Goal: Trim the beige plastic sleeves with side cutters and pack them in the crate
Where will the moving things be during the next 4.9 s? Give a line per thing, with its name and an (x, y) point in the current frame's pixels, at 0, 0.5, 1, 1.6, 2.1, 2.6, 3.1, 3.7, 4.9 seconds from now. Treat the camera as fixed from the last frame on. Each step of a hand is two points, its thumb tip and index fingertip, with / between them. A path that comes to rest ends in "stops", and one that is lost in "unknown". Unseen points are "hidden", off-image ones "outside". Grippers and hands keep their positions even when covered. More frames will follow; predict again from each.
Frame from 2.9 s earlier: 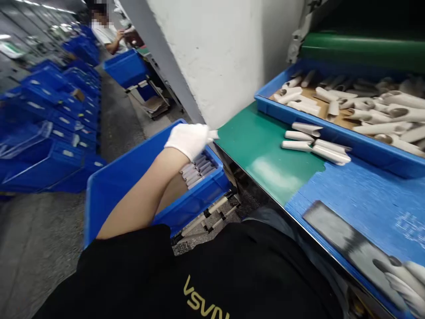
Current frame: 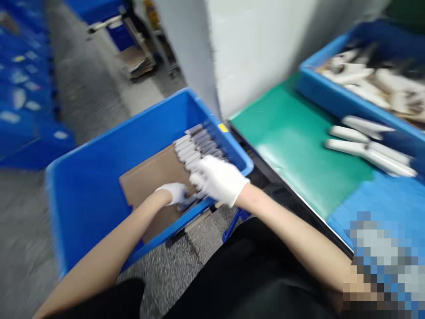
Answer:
beige plastic sleeve: (390, 165) (390, 165) (387, 163) outside (366, 212) (358, 223) (384, 236) (355, 191) (381, 256)
beige plastic sleeve: (389, 153) (389, 153) (400, 155) outside outside outside outside outside outside

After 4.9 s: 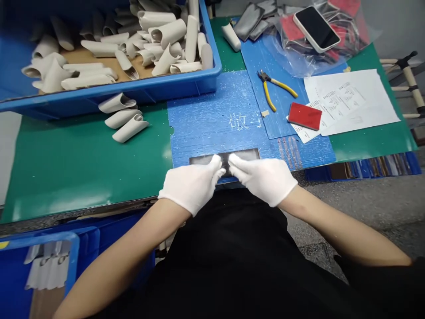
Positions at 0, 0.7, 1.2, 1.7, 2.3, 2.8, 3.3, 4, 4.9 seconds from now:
beige plastic sleeve: (212, 170) (212, 172) (214, 185) (188, 186) (183, 166) (190, 166) (200, 163) (214, 159) (212, 171)
beige plastic sleeve: (239, 167) (239, 171) (240, 178) (267, 173) (270, 148) (254, 157) (232, 161) (232, 156) (245, 165)
left hand: (221, 166)/(216, 151) (220, 177)/(216, 161) (210, 172)/(226, 183) (192, 175)/(196, 182) (194, 162)/(182, 160) (201, 165)/(192, 157) unknown
right hand: (230, 165)/(228, 151) (234, 176)/(230, 161) (240, 165)/(229, 181) (262, 161)/(251, 174) (262, 149)/(259, 146) (250, 160)/(247, 147) (229, 165)/(226, 151) (229, 165)/(227, 151) (247, 152)/(232, 164)

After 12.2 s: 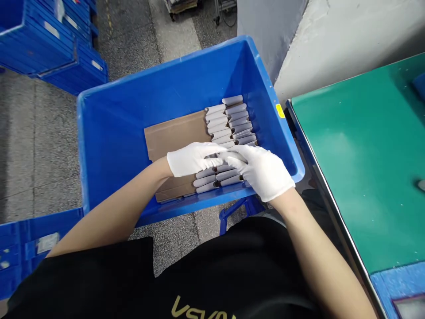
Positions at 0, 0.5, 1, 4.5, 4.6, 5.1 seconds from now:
beige plastic sleeve: (229, 158) (205, 163) (230, 160) outside outside outside
left hand: (225, 158)/(230, 151) (208, 168)/(196, 169) (224, 161)/(229, 155) (372, 248)/(424, 275) (375, 245)/outside (370, 238)/(403, 251)
right hand: (226, 157)/(229, 152) (231, 152)/(243, 144) (240, 149)/(239, 157) outside outside outside

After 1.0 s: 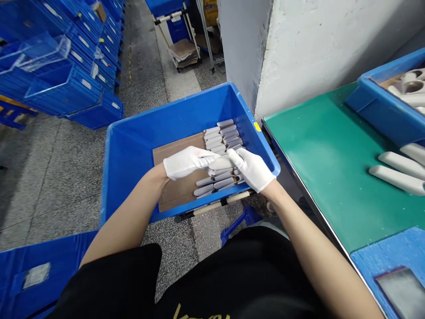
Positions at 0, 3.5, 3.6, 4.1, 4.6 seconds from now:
beige plastic sleeve: (222, 162) outside outside outside outside
left hand: (216, 161)/(222, 160) (349, 231)/(392, 246) (350, 227)/(392, 241) (346, 222)/(373, 228) (345, 224)/(376, 234)
right hand: (227, 152)/(230, 161) outside outside outside outside

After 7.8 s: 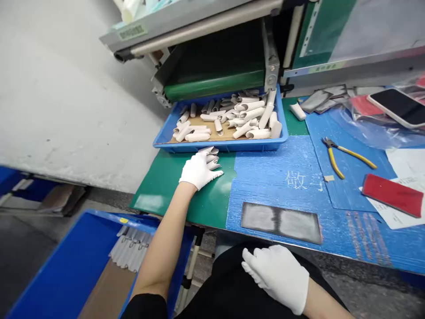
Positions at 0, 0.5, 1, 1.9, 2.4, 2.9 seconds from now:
beige plastic sleeve: (210, 166) (253, 189) (304, 209) (288, 217) (286, 227) (296, 224)
beige plastic sleeve: (210, 159) (246, 174) (277, 210) (268, 217) (268, 226) (254, 218)
left hand: (222, 171)/(211, 151) (262, 189)/(239, 159) (274, 199)/(278, 201) (264, 220)/(257, 207) (263, 228)/(258, 214) (258, 216)/(256, 204)
right hand: (248, 262)/(245, 252) (248, 203)/(255, 188) (307, 194)/(287, 198) (297, 221)/(290, 212) (295, 229)/(290, 219) (290, 222)/(285, 207)

